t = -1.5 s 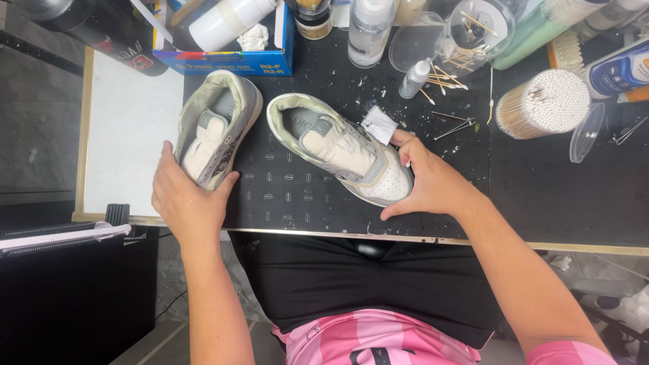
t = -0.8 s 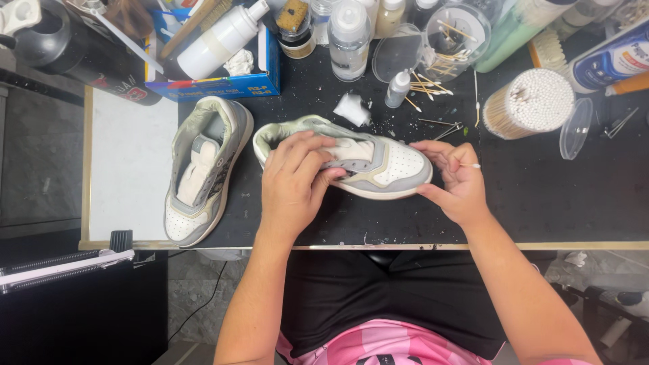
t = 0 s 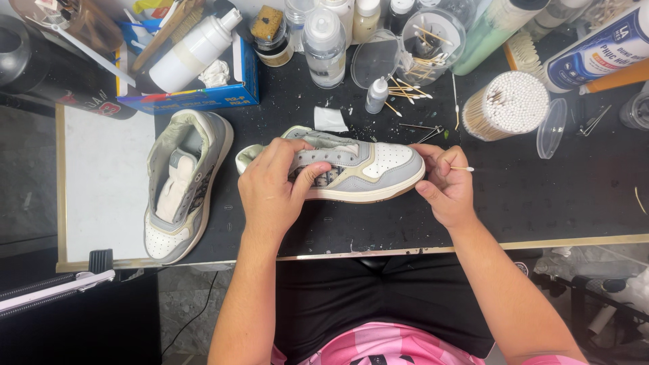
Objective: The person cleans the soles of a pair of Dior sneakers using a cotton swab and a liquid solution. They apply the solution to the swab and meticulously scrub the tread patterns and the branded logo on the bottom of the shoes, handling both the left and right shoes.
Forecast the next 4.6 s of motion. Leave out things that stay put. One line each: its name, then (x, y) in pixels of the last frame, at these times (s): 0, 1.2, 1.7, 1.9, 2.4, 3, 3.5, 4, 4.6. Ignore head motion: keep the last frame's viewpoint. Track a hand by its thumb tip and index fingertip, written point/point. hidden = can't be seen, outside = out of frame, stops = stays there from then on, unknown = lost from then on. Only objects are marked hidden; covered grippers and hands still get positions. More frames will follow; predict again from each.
grey and white Dior sneaker: (333, 168) (323, 193) (325, 202) (324, 202) (329, 198) (329, 199) (319, 188) (310, 188) (309, 191)
wooden cotton swab: (459, 168) (455, 178) (449, 179) (448, 179) (455, 174) (456, 171) (450, 172) (444, 157) (432, 47)
thin white wipe: (330, 119) (291, 149) (318, 266) (308, 290) (321, 275) (330, 251) (334, 241) (341, 179) (332, 176)
left hand: (330, 166)/(307, 151) (314, 230)/(285, 234) (325, 235)/(312, 233) (323, 236)/(311, 241) (330, 236)/(319, 241) (333, 235)/(326, 236) (316, 225)/(307, 208) (312, 213)/(317, 196) (314, 214)/(317, 195)
right hand: (419, 184)/(441, 170) (417, 204)/(432, 184) (415, 196)/(430, 191) (414, 195)/(430, 190) (422, 188)/(439, 186) (424, 184)/(441, 182) (411, 187)/(430, 182) (448, 162)/(441, 163) (450, 55)/(447, 31)

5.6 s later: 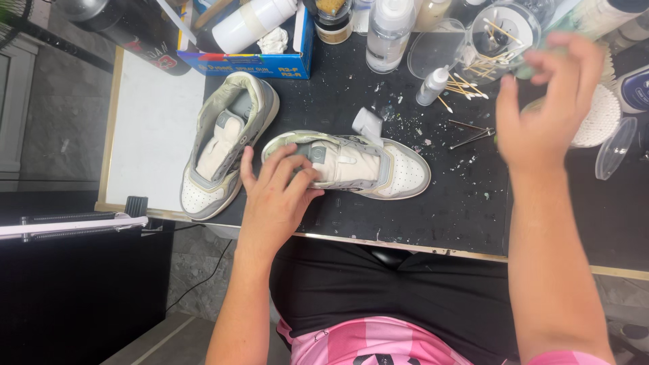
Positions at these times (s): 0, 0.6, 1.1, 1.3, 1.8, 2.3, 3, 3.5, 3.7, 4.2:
grey and white Dior sneaker: (347, 165) (366, 176) (371, 175) (372, 177) (347, 190) (358, 181) (380, 194) (375, 196) (370, 193) (370, 193)
wooden cotton swab: hidden hidden hidden hidden hidden hidden hidden (589, 116) (610, 110) (421, 94)
small dropper bottle: (432, 87) (432, 87) (432, 87) (432, 87) (432, 87) (449, 88) (425, 111) (429, 112) stops
left hand: (319, 193)/(313, 179) (329, 147)/(324, 118) (329, 215)/(315, 166) (328, 218)/(314, 185) (322, 210)/(318, 175) (339, 196)/(348, 151) (430, 126)/(421, 105) (427, 125)/(427, 94) (421, 123)/(418, 87) (417, 109)/(420, 101)
right hand: (512, 90)/(531, 71) (427, 168)/(432, 140) (441, 145)/(443, 133) (433, 144)/(454, 126) (423, 121)/(426, 111) (433, 98)/(461, 81) (496, 117)/(508, 114) (593, 126)/(598, 116) (604, 125)/(614, 124) (413, 128)/(422, 122)

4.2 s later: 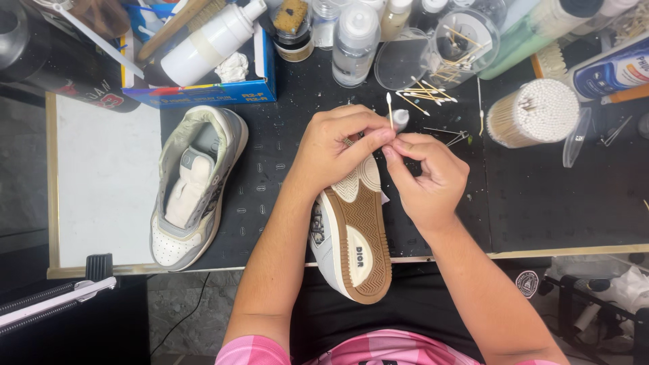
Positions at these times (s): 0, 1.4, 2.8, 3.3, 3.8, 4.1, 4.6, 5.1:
small dropper bottle: (400, 120) (437, 106) (445, 104) stops
left hand: (389, 133)/(391, 124) (371, 120)/(371, 123) (372, 122)/(372, 125) (372, 122)/(372, 125) (373, 122)/(373, 126) (373, 121)/(373, 124) (376, 120)/(376, 126) (379, 129)/(375, 132)
right hand: (387, 148)/(396, 144) (432, 120)/(449, 101) (444, 118)/(439, 101) (440, 117)/(438, 101) (438, 116)/(441, 99) (433, 114)/(458, 94) (445, 130)/(493, 95) (389, 130)/(384, 122)

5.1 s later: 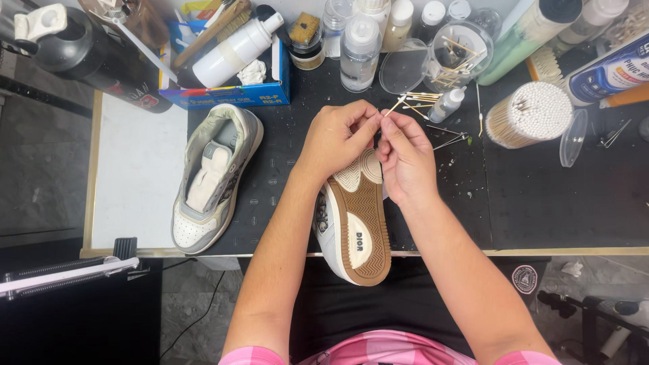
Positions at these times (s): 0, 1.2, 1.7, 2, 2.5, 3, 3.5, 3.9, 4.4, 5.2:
grey and white Dior sneaker: (354, 201) (334, 151) stops
wooden cotton swab: (392, 108) (345, 185) (350, 180) (348, 177) (357, 190) (361, 207) (362, 199) (365, 205) (351, 195) (359, 203)
left hand: (379, 117)/(376, 121) (305, 110)/(294, 78) stops
right hand: (389, 122)/(385, 115) (357, 186)/(348, 181) (369, 179)/(353, 175) (369, 177)/(352, 174) (381, 191)/(359, 187) (385, 210)/(365, 204) (383, 208)/(365, 199) (383, 215)/(369, 204) (361, 200)/(351, 192) (369, 209)/(342, 207)

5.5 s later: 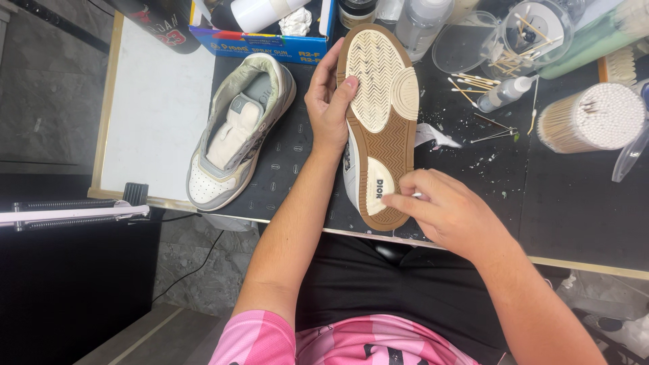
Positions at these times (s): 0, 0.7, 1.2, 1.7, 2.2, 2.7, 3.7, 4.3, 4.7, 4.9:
wooden cotton swab: (405, 196) (405, 197) (406, 202) (421, 193) (413, 198) (404, 199) (407, 185) (402, 199) (395, 208) (386, 214)
right hand: (411, 205)/(384, 196) (409, 205)/(387, 198) (409, 211)/(387, 201) (433, 202)/(412, 187) (424, 211)/(404, 200) (422, 209)/(405, 194) (418, 195)/(415, 183) (422, 212)/(405, 192) (411, 218)/(400, 207) (396, 223)/(393, 211)

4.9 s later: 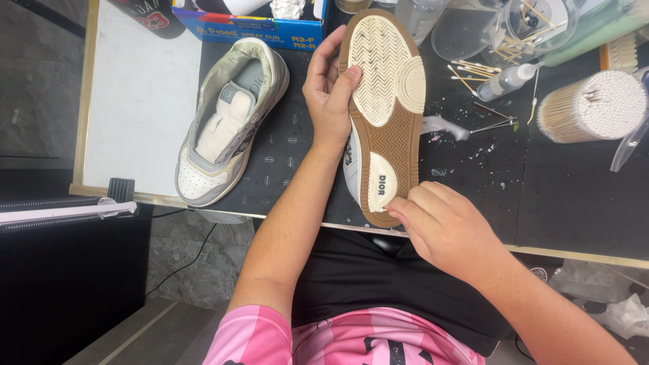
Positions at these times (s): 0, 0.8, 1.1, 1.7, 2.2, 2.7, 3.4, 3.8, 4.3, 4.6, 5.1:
wooden cotton swab: (386, 210) (391, 206) (394, 204) (385, 212) (403, 201) (397, 210) (386, 175) (384, 175) (437, 160) (451, 156) (454, 147)
left hand: (355, 67)/(341, 30) (357, 69)/(344, 33) (357, 68)/(331, 27) (358, 71)/(335, 28) (360, 70)/(345, 33) (359, 70)/(339, 33) (361, 69)/(339, 32) (362, 69)/(338, 33) (360, 72)/(339, 34) (351, 78)/(339, 27) (356, 80)/(341, 29)
right hand: (397, 219)/(394, 206) (411, 225)/(400, 202) (413, 224)/(399, 199) (398, 224)/(389, 210) (416, 216)/(408, 195) (405, 215)/(406, 206) (397, 179)/(399, 173) (398, 189)/(392, 177) (441, 155)/(442, 160) (454, 159)/(446, 155) (451, 147)/(450, 144)

